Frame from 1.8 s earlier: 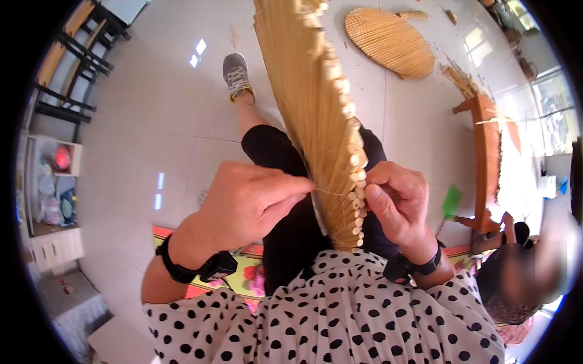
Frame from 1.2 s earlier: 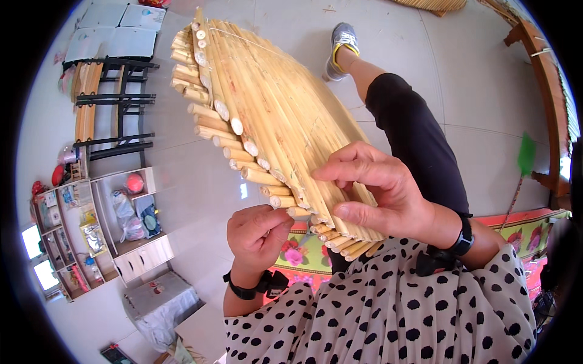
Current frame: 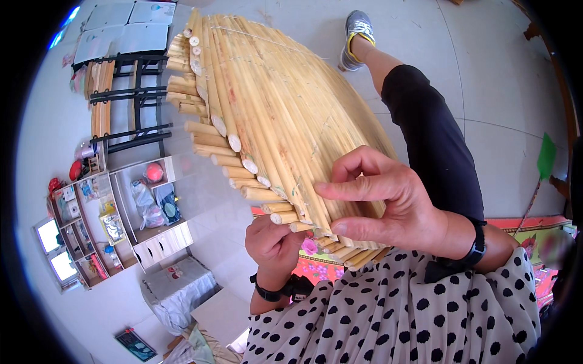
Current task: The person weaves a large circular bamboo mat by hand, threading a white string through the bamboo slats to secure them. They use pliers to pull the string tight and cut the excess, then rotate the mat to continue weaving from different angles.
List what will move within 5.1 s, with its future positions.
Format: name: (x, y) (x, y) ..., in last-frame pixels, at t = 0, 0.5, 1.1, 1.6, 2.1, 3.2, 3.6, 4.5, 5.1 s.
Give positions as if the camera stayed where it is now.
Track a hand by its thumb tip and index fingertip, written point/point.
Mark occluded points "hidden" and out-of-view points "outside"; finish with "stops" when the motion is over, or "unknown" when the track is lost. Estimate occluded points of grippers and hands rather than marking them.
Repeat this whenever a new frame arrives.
large round bamboo mat: (279, 127) (281, 125) (285, 123) (284, 126) (290, 128) (281, 137) (289, 132) stops
left hand: (305, 219)/(303, 216) (307, 217)/(304, 213) (311, 214)/(305, 207) (306, 210)/(304, 206) (302, 212)/(295, 203) (306, 218)/(301, 207) (306, 220)/(303, 209) (307, 212)/(306, 202) (308, 209)/(288, 185)

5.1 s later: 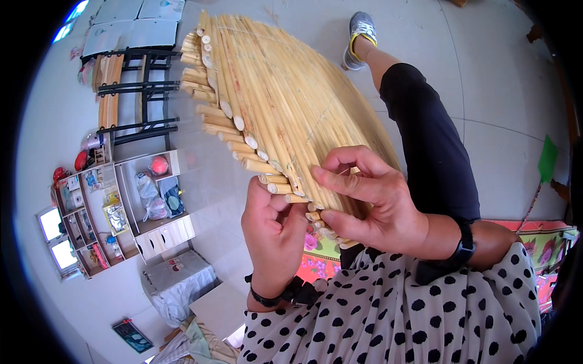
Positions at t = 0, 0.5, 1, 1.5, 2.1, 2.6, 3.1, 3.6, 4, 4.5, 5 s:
large round bamboo mat: (287, 120) (280, 122) (280, 134) (282, 189) (316, 198) (358, 141) (366, 131) (364, 128) (362, 130) stops
left hand: (301, 192)/(283, 169) (268, 219)/(255, 191) (280, 202)/(293, 185) (254, 252)/(260, 238) (331, 243)/(316, 238) (404, 204)/(388, 195) (401, 213)/(393, 192) (400, 204)/(397, 190) (329, 205)/(319, 196) (352, 237)/(347, 233) (351, 234)/(352, 233)
right hand: (329, 217)/(315, 174) (326, 216)/(317, 174) (325, 231)/(320, 187) (321, 269)/(292, 237) (371, 251)/(343, 244) (414, 193)/(408, 199) (421, 192)/(420, 192) (421, 184)/(423, 181) (442, 172)/(444, 174) (449, 167)/(450, 174) (424, 185)/(425, 186)

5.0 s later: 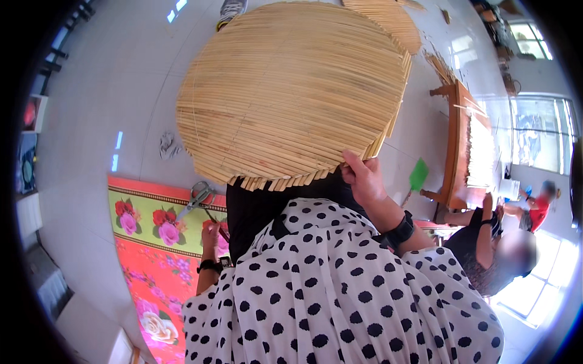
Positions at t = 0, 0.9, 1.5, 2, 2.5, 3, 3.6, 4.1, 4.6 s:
large round bamboo mat: (293, 94) (313, 91) (316, 92) (315, 91) (313, 91) (311, 89) (298, 92) (298, 93) (306, 91)
dark red-handled pliers: (217, 227) (299, 179) (311, 172) (312, 171) (308, 172) (220, 188) (198, 239) hidden hidden
white string with needle: hidden hidden hidden hidden hidden (271, 170) (304, 156) (288, 154) (295, 148)
left hand: (218, 226)/(218, 226) (296, 203)/(287, 195) (307, 196)/(302, 188) (307, 192)/(305, 185) (299, 196)/(298, 189) (223, 212)/(215, 213) (207, 237)/(199, 241) (255, 162)/(254, 152) (277, 148)/(274, 149)
right hand: (345, 151)/(343, 154) (334, 155)/(330, 157) (333, 156)/(329, 158) (333, 155)/(329, 159) (325, 157)/(323, 167) (329, 155)/(325, 160) (338, 152)/(337, 154) (337, 152)/(336, 155) (335, 155)/(333, 151)

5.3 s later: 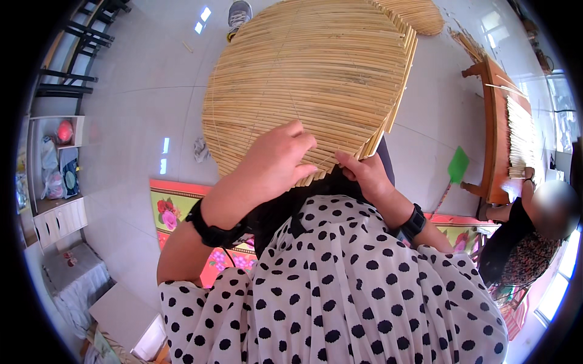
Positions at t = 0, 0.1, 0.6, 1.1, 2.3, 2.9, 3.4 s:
white string with needle: (321, 153) (320, 150) (315, 126) hidden (340, 134) (341, 149) hidden
left hand: (310, 167)/(311, 146) (318, 166)/(317, 151) (309, 101)/(320, 112) (421, 93)/(411, 103) (385, 83)/(373, 87) (340, 151)/(338, 137) (338, 150)/(339, 137)
right hand: (338, 152)/(338, 146) (338, 152)/(337, 146) (336, 154)/(336, 148) (338, 151)/(337, 146) (341, 152)/(341, 152) (359, 145)/(351, 156) (358, 147)/(352, 156)

